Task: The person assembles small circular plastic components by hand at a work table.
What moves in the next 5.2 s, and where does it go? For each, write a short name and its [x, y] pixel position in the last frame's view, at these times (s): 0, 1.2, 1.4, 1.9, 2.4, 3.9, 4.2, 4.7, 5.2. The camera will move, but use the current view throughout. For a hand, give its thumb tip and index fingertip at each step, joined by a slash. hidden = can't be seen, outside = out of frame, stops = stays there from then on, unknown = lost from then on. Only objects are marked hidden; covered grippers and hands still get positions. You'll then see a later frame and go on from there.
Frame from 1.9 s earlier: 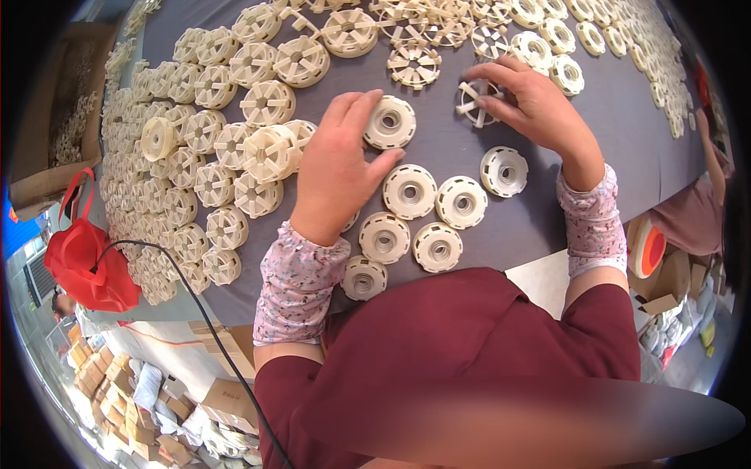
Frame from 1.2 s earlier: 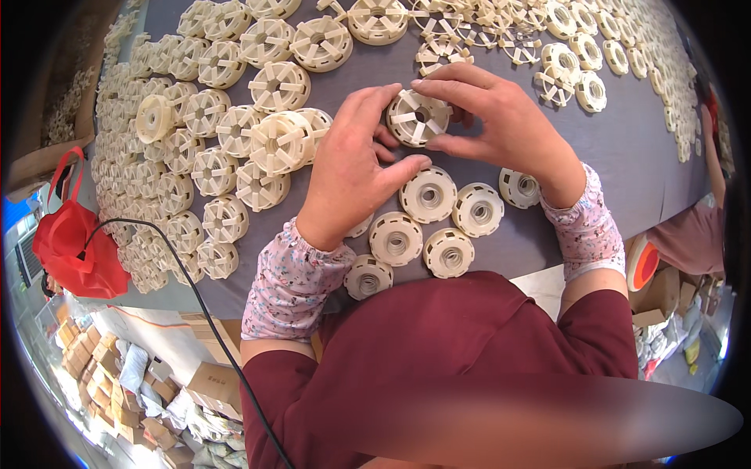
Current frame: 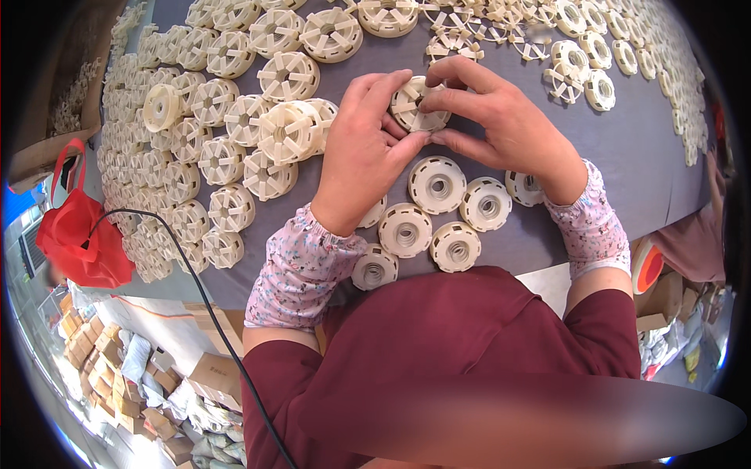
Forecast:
round slotted plastic base: [419, 107] [389, 55] stops
spoked plastic ring cap: [419, 103] [390, 51] stops
round slotted plastic base: [438, 184] [444, 160] [443, 157] [448, 152] [452, 152] [416, 105] stops
spoked plastic ring cap: [453, 46] [524, 88] [525, 88] [520, 87] [529, 75] [416, 103] stops
round slotted plastic base: [486, 204] [486, 204] [486, 204] [486, 204] [486, 204] [491, 202] [474, 171] stops
spoked plastic ring cap: [453, 53] [520, 94] [520, 93] [512, 92] [501, 85] [505, 87] [510, 114] [475, 171] [475, 174]
left hand: [419, 138]/[410, 77] [437, 199]/[457, 129] [441, 193]/[448, 120] [438, 187]/[447, 121] [439, 186]/[448, 122] [488, 228]/[490, 172] [469, 203]/[464, 140] [467, 209]/[470, 147] [463, 198]/[470, 151]
right hand: [441, 137]/[431, 108] [527, 87]/[527, 60] [524, 109]/[529, 65] [530, 110]/[536, 73] [523, 108]/[520, 58] [516, 110]/[508, 63] [524, 136]/[522, 87] [494, 200]/[489, 152] [486, 205]/[494, 160]

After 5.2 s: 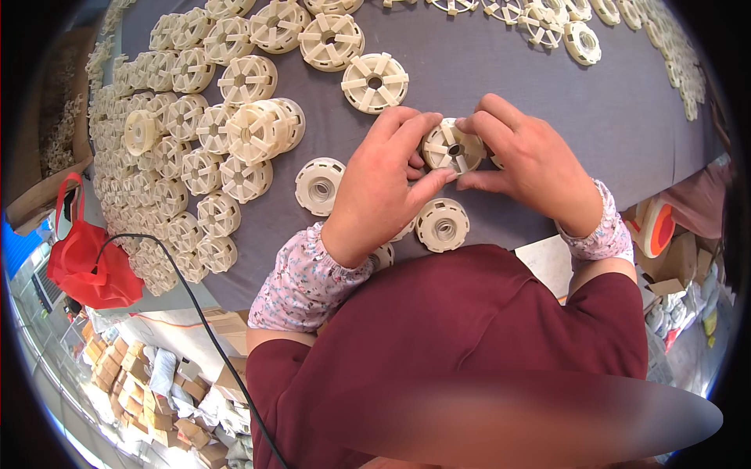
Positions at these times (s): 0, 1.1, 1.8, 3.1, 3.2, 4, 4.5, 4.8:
round slotted plastic base: [375, 84] [375, 84] [382, 81] [358, 83] stops
spoked plastic ring cap: [375, 82] [375, 82] [381, 79] [358, 81] stops
round slotted plastic base: [453, 149] [428, 168] [387, 81] stops
spoked plastic ring cap: [453, 147] [428, 166] [387, 78] stops
round slotted plastic base: [512, 147] [512, 147] [512, 147] [512, 147] [512, 147] [521, 144] [498, 149] [492, 152]
spoked plastic ring cap: [541, 28] [541, 28] [541, 28] [542, 27] [540, 20] [525, 84] stops
small metal coil spring: [516, 145] [516, 145] [516, 145] [516, 145] [516, 145] [516, 140] [524, 151] [513, 166]
left hand: [442, 174]/[442, 124] [426, 176]/[424, 111] [388, 119]/[375, 67] [399, 118]/[389, 56] [446, 140]/[453, 76] [483, 180]/[515, 136] [477, 179]/[496, 127] [467, 182]/[481, 125]
right hand: [469, 178]/[470, 130] [436, 195]/[427, 133] [453, 146]/[445, 78] [548, 43]/[556, 19] [541, 46]/[549, 25] [526, 108]/[528, 55] [533, 160]/[537, 129] [513, 172]/[518, 147]

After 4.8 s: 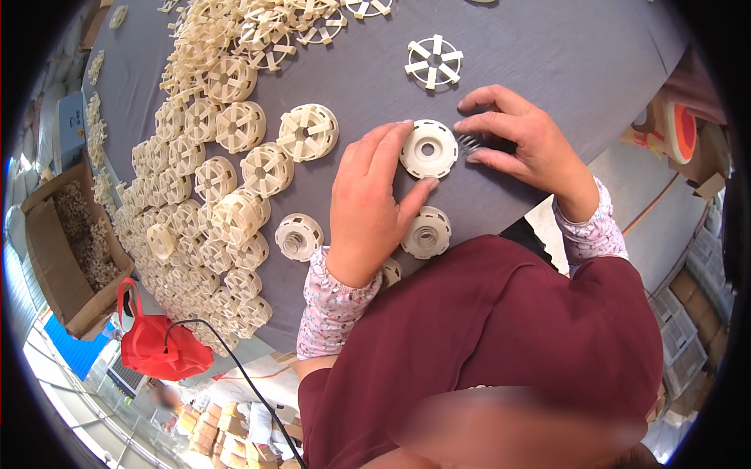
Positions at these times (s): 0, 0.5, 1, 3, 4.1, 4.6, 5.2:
round slotted plastic base: [428, 149] [433, 152] [433, 150] [348, 134] stops
small metal coil spring: [468, 147] [432, 148] [430, 150] hidden hidden hidden hidden
round slotted plastic base: hidden hidden hidden [416, 117] [427, 127] [423, 130] [413, 135]
spoked plastic ring cap: hidden hidden hidden outside [479, 47] [458, 105] [413, 131]
left hand: [429, 182]/[411, 126] [431, 182]/[412, 126] [433, 183]/[415, 126] [424, 162]/[390, 99] [423, 148]/[419, 111] [429, 154]/[413, 108] [417, 157]/[391, 98]
right hand: [475, 150]/[464, 125] [444, 162]/[441, 143] [458, 92]/[446, 51] [391, 28]/[374, 11] [493, 69]/[472, 21] [474, 132]/[444, 77] [432, 153]/[395, 113]

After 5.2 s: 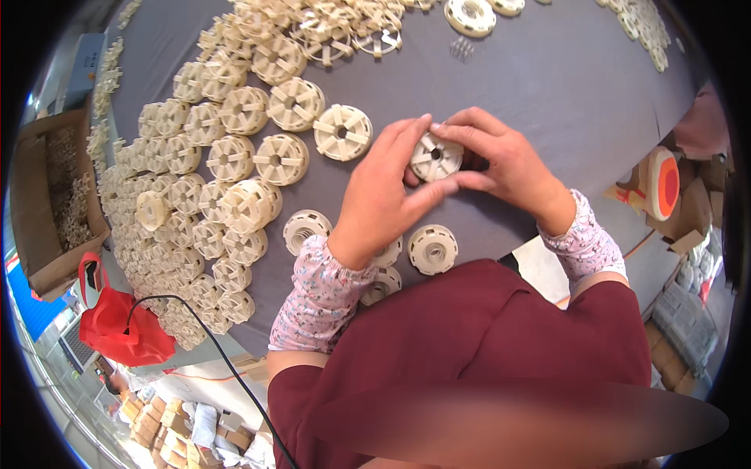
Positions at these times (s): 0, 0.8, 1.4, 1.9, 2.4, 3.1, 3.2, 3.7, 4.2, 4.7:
round slotted plastic base: [435, 158] [345, 177] stops
spoked plastic ring cap: [435, 155] [341, 175] stops
round slotted plastic base: [432, 250] [432, 250] [436, 250] [463, 237] stops
spoked plastic ring cap: hidden [441, 126] [505, 199] [500, 222] [466, 237] stops
spoked plastic ring cap: hidden hidden hidden hidden hidden hidden [509, 130] [535, 139] [477, 236] [396, 304]
left hand: [438, 179]/[427, 120] [399, 298]/[361, 268] [441, 277]/[426, 245] [472, 262]/[451, 206] [462, 255]/[445, 206] [460, 252]/[446, 211] [453, 261]/[443, 224] [392, 282]/[340, 259] [395, 280]/[374, 258] [399, 297]/[368, 257]
right hand: [450, 178]/[429, 134] [458, 116]/[454, 66] [502, 216]/[494, 168] [511, 231]/[502, 192] [489, 244]/[458, 220] [504, 176]/[504, 146] [506, 143]/[508, 117] [541, 124]/[546, 98] [507, 224]/[495, 166] [438, 278]/[394, 264]

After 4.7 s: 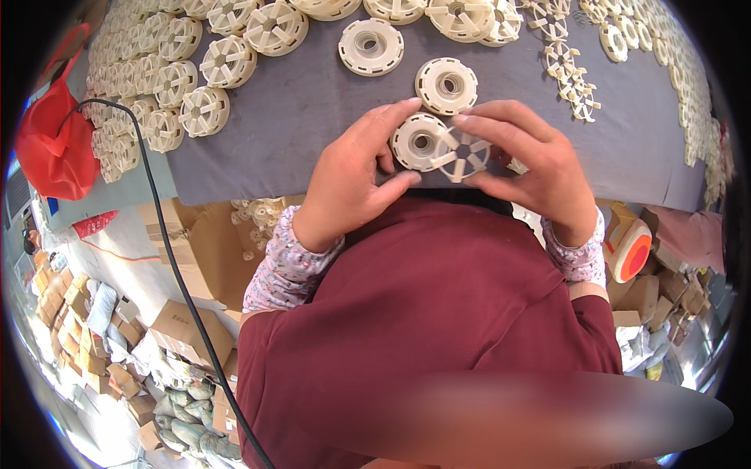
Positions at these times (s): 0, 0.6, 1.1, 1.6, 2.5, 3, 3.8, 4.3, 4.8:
round slotted plastic base: [420, 142] [420, 143] [291, 75] stops
spoked plastic ring cap: [460, 154] [421, 141] [289, 73] stops
round slotted plastic base: [446, 86] [446, 86] [446, 86] [459, 94] [458, 97] [459, 95] [456, 103] [443, 121] [428, 130]
spoked plastic ring cap: hidden hidden hidden [593, 102] [570, 83] [572, 87] [458, 99] [444, 118] [428, 130]
round slotted plastic base: [371, 47] [371, 47] [371, 47] [371, 47] [371, 47] [371, 47] [371, 47] [371, 47] [399, 53]
spoked plastic ring cap: hidden hidden hidden [588, 130] [547, 109] [527, 94] [527, 94] [527, 94] [554, 109]
spoked plastic ring cap: hidden hidden hidden hidden [556, 95] [560, 70] stops
left hand: [415, 180]/[418, 108] [410, 170]/[417, 106] [379, 112]/[348, 57] [456, 123]/[456, 69] [450, 126]/[458, 75] [452, 128]/[456, 73] [443, 128]/[432, 76] [428, 146]/[435, 93] [392, 83]/[380, 25]
right hand: [480, 172]/[461, 120] [436, 167]/[417, 120] [576, 109]/[595, 86] [603, 116]/[612, 96] [564, 127]/[553, 90] [571, 115]/[574, 70] [471, 139]/[467, 87] [505, 131]/[494, 86] [560, 118]/[557, 110]

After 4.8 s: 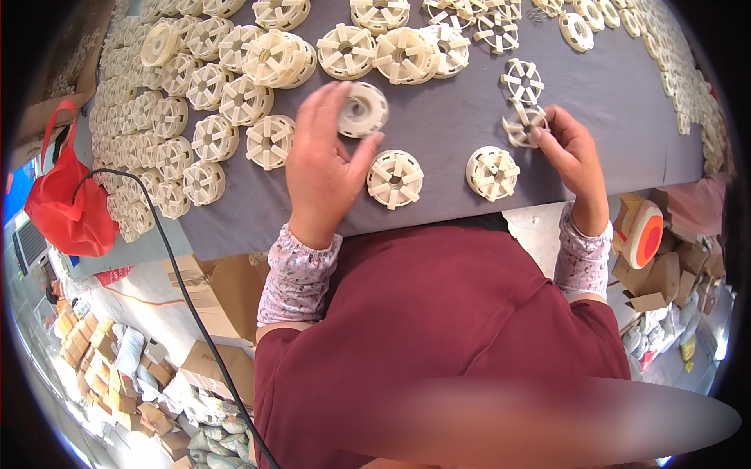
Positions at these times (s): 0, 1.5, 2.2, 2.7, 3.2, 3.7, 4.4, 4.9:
round slotted plastic base: [492, 174] [492, 174] [494, 176] [396, 114] [388, 112] stops
spoked plastic ring cap: [494, 171] [494, 171] [496, 173] [396, 110] [388, 110] stops
round slotted plastic base: [394, 179] [394, 179] [399, 169] [374, 157] [347, 146] stops
spoked plastic ring cap: [394, 179] [394, 179] [400, 170] [373, 158] [345, 147] stops
round slotted plastic base: [360, 109] [369, 118] [352, 82] stops
spoked plastic ring cap: [526, 124] [368, 115] [351, 80] stops
round slotted plastic base: [576, 32] [576, 32] [573, 33] [538, 93] [535, 107] [513, 130] stops
spoked plastic ring cap: [521, 82] [521, 82] [521, 82] [518, 80] [557, 94] [566, 114] [557, 110] [554, 112]
left hand: [364, 133]/[340, 82] [379, 130]/[361, 87] [472, 204]/[504, 175] [398, 145]/[422, 107] [518, 152]/[523, 81] [506, 158]/[512, 110] [508, 141]/[511, 121] [509, 143]/[516, 121]
right hand: [536, 129]/[532, 122] [408, 132]/[372, 92] [569, 42]/[579, 23] [514, 100]/[526, 59] [558, 105]/[559, 81] [558, 132]/[573, 100] [536, 149]/[546, 114] [554, 133]/[565, 95]

